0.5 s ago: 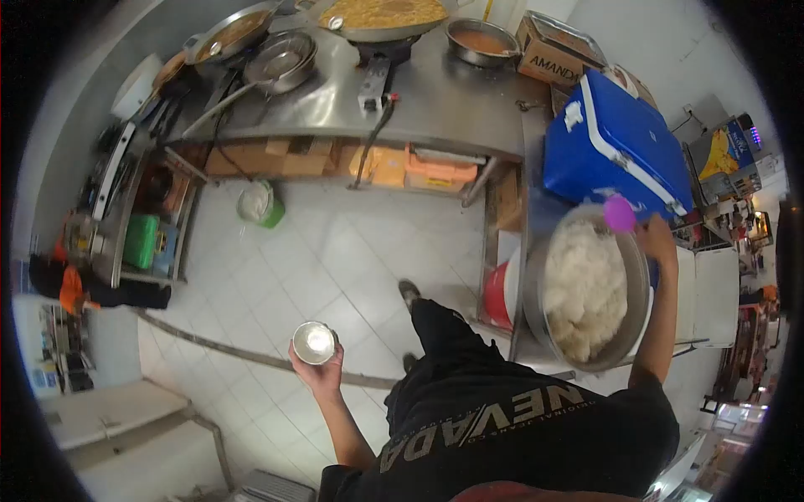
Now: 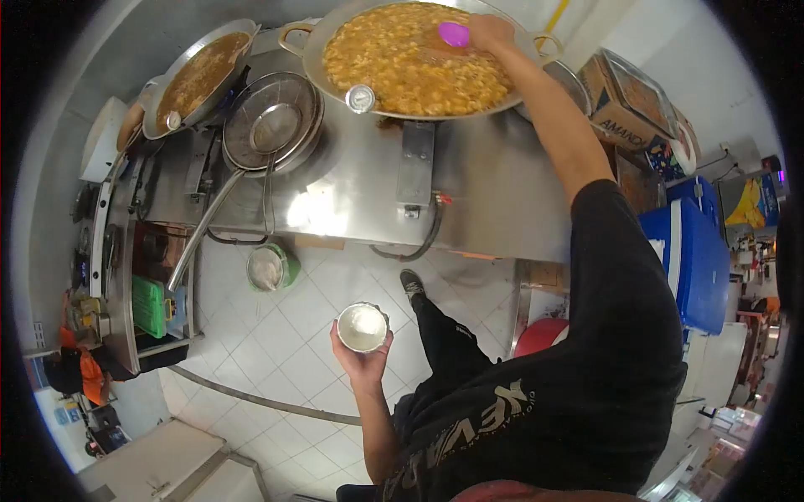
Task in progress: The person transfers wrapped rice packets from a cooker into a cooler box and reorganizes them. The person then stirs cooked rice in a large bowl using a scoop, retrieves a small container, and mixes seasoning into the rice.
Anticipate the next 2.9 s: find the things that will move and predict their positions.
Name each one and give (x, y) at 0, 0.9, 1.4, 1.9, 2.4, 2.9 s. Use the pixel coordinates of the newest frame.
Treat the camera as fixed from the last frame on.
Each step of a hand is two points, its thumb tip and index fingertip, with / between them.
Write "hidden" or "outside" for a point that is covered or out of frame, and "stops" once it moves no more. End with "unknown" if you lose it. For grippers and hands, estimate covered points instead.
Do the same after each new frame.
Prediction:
small round metal bowl: (362, 328) (509, 398) (550, 469) (578, 487) (604, 467) (626, 434)
purple rice scoop: (456, 35) (530, 411) (583, 476) (599, 451) (632, 436) (643, 441)
left hand: (335, 323)/(360, 308) (490, 393)/(515, 380) (547, 463)/(555, 458) (572, 488)/(582, 477) (600, 472)/(603, 457) (627, 431)/(632, 425)
right hand: (478, 32)/(481, 31) (545, 422)/(550, 413) (593, 480)/(592, 471) (612, 450)/(611, 446) (637, 440)/(632, 438) (643, 450)/(646, 442)

